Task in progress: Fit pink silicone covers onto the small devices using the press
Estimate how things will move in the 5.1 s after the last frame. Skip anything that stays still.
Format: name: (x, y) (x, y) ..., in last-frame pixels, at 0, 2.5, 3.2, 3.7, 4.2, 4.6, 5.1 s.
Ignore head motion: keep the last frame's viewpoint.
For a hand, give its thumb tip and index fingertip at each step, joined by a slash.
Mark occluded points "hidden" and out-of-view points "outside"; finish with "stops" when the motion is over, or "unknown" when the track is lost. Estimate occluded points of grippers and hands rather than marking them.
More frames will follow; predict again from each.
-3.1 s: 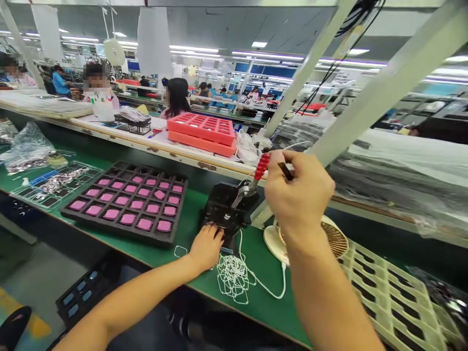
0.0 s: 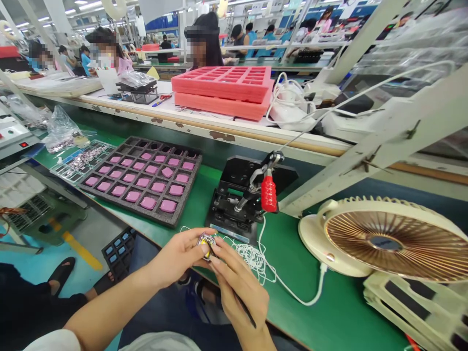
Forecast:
black tweezers: (245, 309) outside outside (288, 283) (269, 280) (255, 294) (255, 297)
small pink device: (207, 246) hidden (257, 317) (228, 267) (225, 254) (228, 259) (229, 262)
right hand: (218, 269)/(212, 260) outside outside (267, 278)/(256, 272) (249, 272)/(241, 279) (234, 278)/(234, 272) (232, 278)/(234, 279)

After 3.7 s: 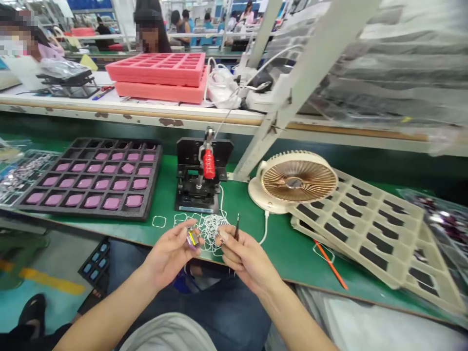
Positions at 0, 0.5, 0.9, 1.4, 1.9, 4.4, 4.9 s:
black tweezers: (237, 230) (225, 234) (217, 249) (216, 250) (212, 249) hidden hidden
small pink device: (193, 236) (190, 227) (193, 230) (193, 231) (193, 239) hidden hidden
left hand: (189, 231)/(195, 222) (184, 220)/(189, 216) (189, 224)/(189, 214) (194, 233)/(192, 223) (191, 246)/(190, 228) unknown
right hand: (221, 233)/(217, 232) (209, 233)/(207, 242) (200, 243)/(200, 238) (198, 243)/(199, 243) (193, 249)/(200, 240) unknown

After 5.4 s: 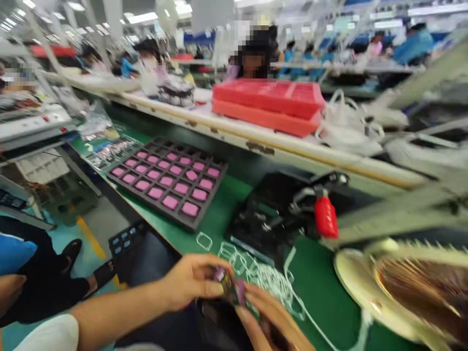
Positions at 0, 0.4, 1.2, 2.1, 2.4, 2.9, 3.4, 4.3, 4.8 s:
red-handled press lever: (325, 216) (325, 216) (325, 216) (325, 216) (325, 216) (385, 173) (344, 150) stops
black tweezers: hidden outside outside (257, 315) (270, 307) hidden hidden hidden hidden
small pink device: (225, 283) (231, 286) (235, 293) (242, 281) (242, 298) (249, 261) (223, 260) hidden hidden
small pink device: hidden hidden hidden hidden hidden (261, 239) (258, 237) (187, 172) (165, 151)
left hand: (223, 303)/(230, 275) (227, 311)/(233, 270) (235, 319)/(238, 276) (237, 277)/(237, 264) (226, 284)/(255, 293) (250, 261)/(258, 263) (227, 262)/(232, 258) unknown
right hand: (243, 306)/(243, 293) (235, 308)/(237, 295) (242, 311)/(234, 294) (244, 293)/(242, 308) (257, 289)/(255, 317) (380, 186)/(366, 172) (261, 242)/(256, 228) (184, 179)/(189, 173) (157, 153)/(163, 152)

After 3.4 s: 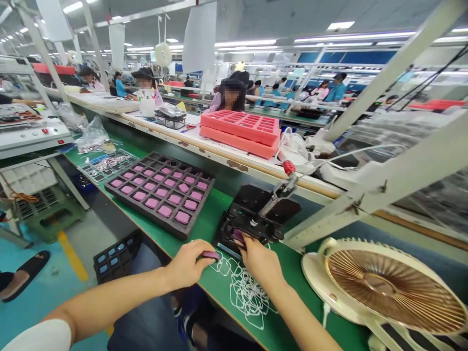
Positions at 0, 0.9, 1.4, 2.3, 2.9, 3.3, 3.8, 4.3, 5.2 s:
red-handled press lever: (289, 168) (289, 168) (289, 168) (291, 210) (283, 217) stops
black tweezers: hidden hidden hidden (294, 246) (326, 341) outside outside (327, 346) (226, 284)
small pink device: (238, 237) (180, 182) (160, 163) hidden hidden hidden hidden hidden hidden
small pink device: hidden hidden hidden hidden hidden hidden (210, 170) (207, 198) (223, 257)
right hand: (241, 241)/(237, 230) (177, 187)/(182, 182) (153, 164)/(158, 163) (276, 216)/(280, 202) (300, 305)/(302, 302) outside outside (277, 303)/(269, 289) (224, 268)/(223, 255)

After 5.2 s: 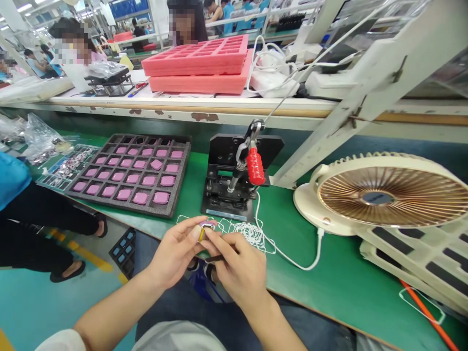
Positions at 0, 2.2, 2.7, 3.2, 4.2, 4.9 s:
black tweezers: (214, 259) hidden hidden hidden (294, 348) (285, 347)
small pink device: (205, 232) hidden hidden (270, 305) (234, 276) (234, 267)
beige compartment tray: (428, 268) outside outside outside stops
right hand: (211, 241)/(206, 231) outside unknown

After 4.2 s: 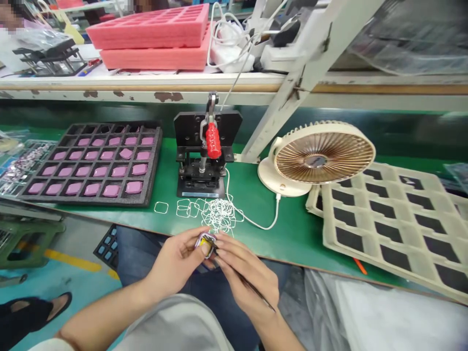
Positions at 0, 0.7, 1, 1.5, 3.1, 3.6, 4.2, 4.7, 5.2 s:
black tweezers: (252, 289) (245, 290) (252, 265) (266, 235) hidden hidden (248, 248) (200, 241) (205, 239)
small pink device: (205, 245) (205, 237) (194, 222) (186, 218) hidden hidden (189, 212) (176, 216) (181, 216)
left hand: (214, 246)/(214, 229) (205, 233)/(210, 221) (198, 219)/(198, 211) (191, 215)/(193, 208) unknown
right hand: (221, 259)/(217, 255) (218, 258)/(214, 256) (227, 236)/(225, 230) (238, 219)/(230, 218) (423, 168)/(446, 167) unknown

